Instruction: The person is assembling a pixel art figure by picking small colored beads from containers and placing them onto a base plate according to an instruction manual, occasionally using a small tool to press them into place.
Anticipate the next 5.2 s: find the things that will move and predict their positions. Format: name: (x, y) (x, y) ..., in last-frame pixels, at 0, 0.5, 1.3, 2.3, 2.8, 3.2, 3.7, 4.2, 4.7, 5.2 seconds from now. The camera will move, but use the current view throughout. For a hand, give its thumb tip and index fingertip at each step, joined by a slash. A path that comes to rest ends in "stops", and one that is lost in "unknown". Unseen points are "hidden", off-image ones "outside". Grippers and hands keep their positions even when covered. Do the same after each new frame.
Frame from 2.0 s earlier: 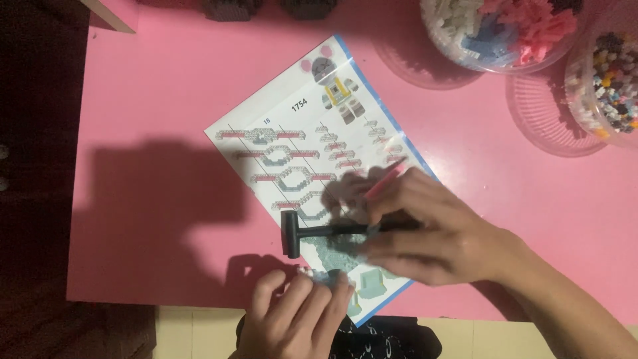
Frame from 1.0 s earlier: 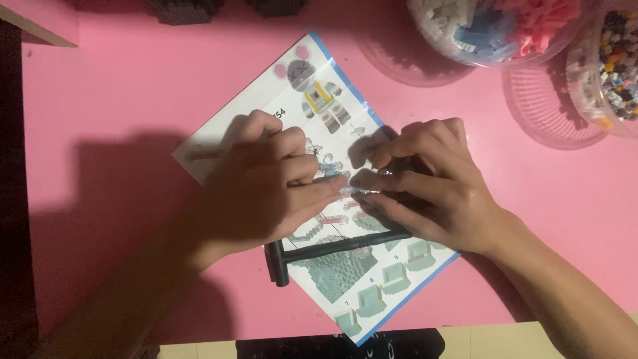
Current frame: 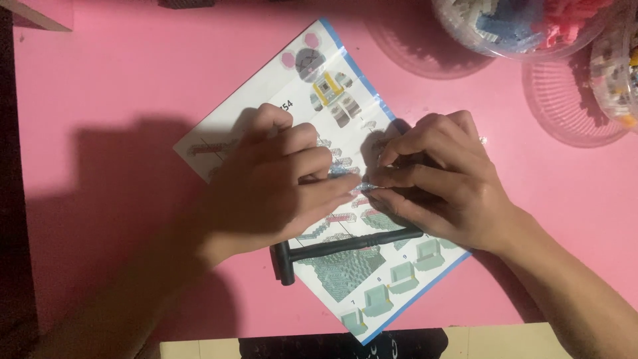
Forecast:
pink and blue block strip: (371, 186) (369, 185) (369, 185) (368, 186) (366, 186) (373, 187) (382, 184) (422, 173) (400, 171) (395, 183)
blue stepped block strip with white tip: (339, 173) (338, 173) (338, 173) (339, 173) (341, 175) (347, 176) (336, 170) (362, 169) (372, 169) (379, 177)
left hand: (346, 185)/(352, 178) (342, 177)/(349, 181) (340, 175)/(343, 182) (340, 174)/(347, 179) (339, 170)/(345, 180) (352, 174)/(340, 179) (369, 181)/(357, 173) (350, 147)/(361, 189) (367, 152)/(378, 180) (371, 161)/(375, 200)
right hand: (372, 198)/(373, 179) (373, 201)/(373, 179) (370, 197)/(372, 178) (370, 197)/(372, 184) (367, 197)/(364, 179) (368, 207)/(371, 177) (389, 194)/(387, 178) (445, 170)/(425, 165) (408, 175)/(390, 169) (406, 188)/(402, 185)

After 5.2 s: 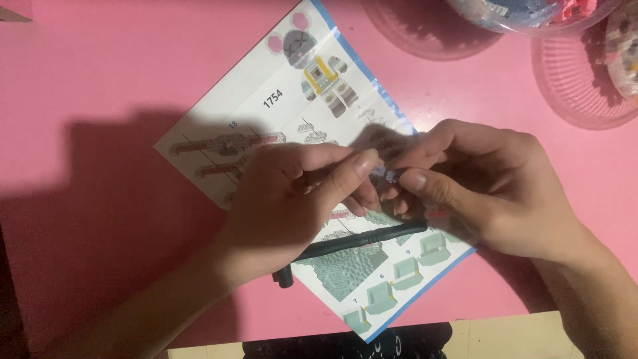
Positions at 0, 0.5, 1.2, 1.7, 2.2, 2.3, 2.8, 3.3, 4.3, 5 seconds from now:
pink and blue block strip: (396, 177) (393, 173) (392, 171) (391, 170) (392, 171) (391, 169) (392, 169) (431, 184) (421, 196) (405, 180)
blue stepped block strip with white tip: (379, 173) (378, 171) (377, 169) (376, 168) (377, 169) (378, 167) (370, 177) (362, 187) (380, 198) (368, 186)
left hand: (369, 156)/(374, 197) (368, 157)/(378, 197) (368, 157)/(378, 195) (368, 156)/(377, 197) (371, 159)/(382, 191) (372, 159)/(384, 188) (375, 169)/(390, 171) (390, 200)/(394, 170) (389, 188)/(396, 179) (378, 185)/(384, 160)
right hand: (408, 183)/(403, 180) (407, 174)/(404, 176) (404, 175)/(401, 169) (404, 173)/(404, 172) (402, 172)/(402, 169) (401, 169)/(402, 169) (397, 174)/(401, 171) (414, 206)/(417, 171) (410, 214)/(419, 182) (394, 181)/(436, 157)

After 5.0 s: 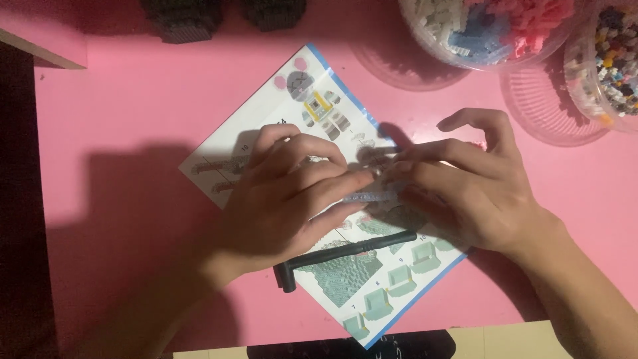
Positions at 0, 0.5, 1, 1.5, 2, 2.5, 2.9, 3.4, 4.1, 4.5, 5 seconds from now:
pink and blue block strip: (387, 192) (386, 137) (382, 136) (380, 150) (382, 139) (336, 167) (333, 164) (343, 165) (333, 162) (337, 158) (342, 162)
blue stepped block strip with white tip: (356, 197) (327, 180) (318, 176) (316, 179) (331, 187) (323, 189) (317, 190) (308, 192) (301, 190) hidden hidden
left hand: (367, 198)/(367, 175) (349, 175)/(358, 176) (341, 188)/(345, 178) (343, 189)/(340, 114) (332, 174)/(335, 141) (342, 185)/(333, 120) (339, 185)/(333, 119) (345, 200)/(359, 146) (339, 190)/(346, 130) (336, 158)/(312, 72) (338, 154)/(298, 66)
right hand: (379, 194)/(410, 172) (380, 175)/(389, 153) (372, 193)/(367, 178) (389, 180)/(376, 125) (414, 136)/(417, 111) (372, 179)/(375, 164) (399, 173)/(392, 153) (411, 179)/(386, 167) (401, 181)/(387, 167) (401, 187)/(390, 174) (396, 193)/(388, 179)

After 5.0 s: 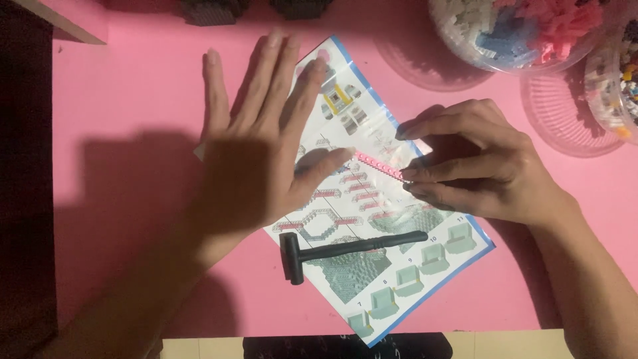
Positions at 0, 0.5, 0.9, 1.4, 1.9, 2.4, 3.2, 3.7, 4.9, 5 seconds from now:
pink and blue block strip: (358, 157) (356, 157) (352, 152) (352, 168) (352, 169) (363, 170) (383, 150) (373, 137) (368, 132) (368, 132)
blue stepped block strip with white tip: hidden hidden (290, 163) (313, 208) (307, 197) (300, 185) (290, 179) (292, 141) hidden hidden
left hand: (354, 148)/(322, 57) (348, 157)/(340, 74) (341, 152)/(288, 40) (307, 210)/(298, 61) (327, 222)/(321, 74) (301, 206)/(297, 62) (315, 199)/(300, 61) (302, 157)/(286, 55) (336, 177)/(351, 111) (337, 177)/(353, 111)
right hand: (410, 192)/(403, 177) (408, 193)/(399, 182) (411, 192)/(403, 174) (415, 169)/(411, 153) (408, 192)/(400, 154) (393, 261)/(363, 166) (384, 273)/(348, 186) (415, 170)/(421, 145) (489, 6)/(492, 3) outside/(489, 4)

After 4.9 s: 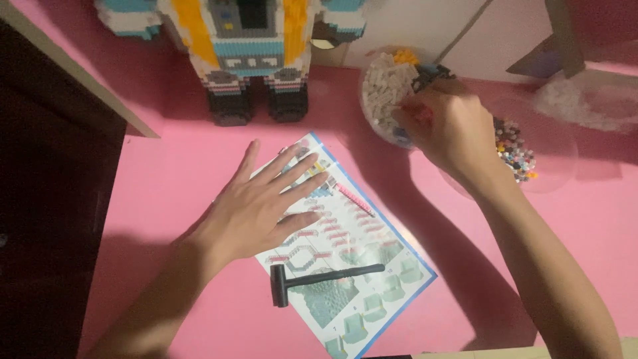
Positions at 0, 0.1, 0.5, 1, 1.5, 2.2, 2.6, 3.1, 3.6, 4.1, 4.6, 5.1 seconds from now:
small black toy hammer: (321, 277) (321, 277) (321, 277) (321, 277) (321, 277) (321, 277) (321, 277) (320, 278) (367, 266) (420, 214) (425, 213) (425, 213)
printed instruction sheet: (326, 242) (326, 242) (326, 242) (326, 242) (326, 242) (326, 242) (326, 242) (326, 242) (326, 242) (326, 242) (320, 245) (328, 226)
pink and blue block strip: (338, 186) (338, 186) (338, 186) (338, 186) (315, 180) (263, 211) (265, 211) (264, 215) (265, 231) (289, 273) (340, 298) (340, 298)
blue stepped block strip with white tip: hidden hidden hidden hidden hidden (247, 251) (232, 249) (225, 245) (255, 281) (310, 321) (369, 331) (369, 331)
small white block piece: hidden hidden hidden hidden (371, 273) (391, 231) (330, 219) (330, 212) (330, 212) (330, 212) (330, 212) (336, 201)
left hand: (316, 218)/(326, 173) (316, 218)/(327, 173) (317, 215)/(325, 169) (311, 205)/(311, 187) (301, 202)/(291, 200) (272, 226)/(267, 204) (279, 205)/(294, 183) (277, 202)/(293, 178) (271, 234)/(280, 187) (302, 281)/(286, 217) (330, 256)/(314, 210) (308, 184)/(316, 148)
right hand: (404, 114)/(407, 113) (402, 108)/(406, 113) (411, 117)/(405, 112) (424, 106)/(432, 119) (373, 270)/(376, 269) (394, 230)/(389, 224) (333, 212)/(325, 214) (323, 288)/(317, 255) (381, 267)/(374, 251) (437, 218)/(436, 207) (372, 239)/(377, 210) (339, 207)/(339, 192)

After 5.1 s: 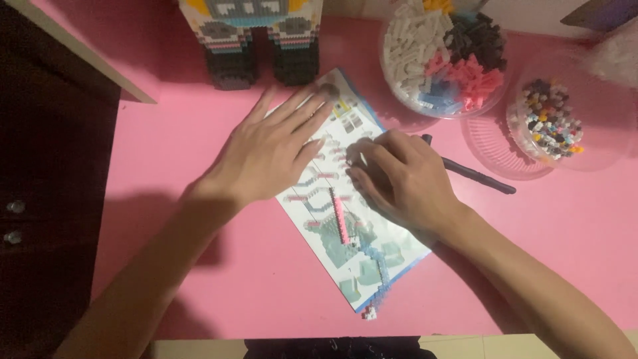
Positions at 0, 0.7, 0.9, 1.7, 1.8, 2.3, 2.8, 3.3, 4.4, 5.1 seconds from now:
printed instruction sheet: (339, 189) (330, 201) stops
pink and blue block strip: (347, 243) (341, 271) (342, 275) (345, 282) (346, 283) (348, 283) (345, 274) (347, 275) (337, 276) (343, 248)
blue stepped block strip with white tip: (377, 301) (360, 322) (359, 314) (368, 304) (367, 304) (365, 306) (354, 297) (356, 300) (334, 302) hidden
small white block piece: (350, 163) (354, 212) (355, 221) (358, 238) (357, 238) (358, 243) (357, 244) (358, 244) (363, 227) (380, 220)
left hand: (319, 142)/(330, 101) (342, 252)/(331, 210) (344, 261)/(342, 225) (352, 281)/(339, 247) (352, 279)/(339, 245) (364, 299)/(347, 241) (363, 277)/(336, 221) (360, 277)/(341, 224) (341, 272)/(345, 224) (325, 256)/(348, 234)
right hand: (353, 169)/(354, 152) (352, 211)/(358, 202) (355, 220)/(367, 212) (355, 247)/(355, 226) (355, 253)/(352, 225) (354, 251)/(357, 234) (351, 253)/(362, 239) (351, 251)/(358, 232) (359, 237)/(362, 212) (374, 227)/(388, 208)

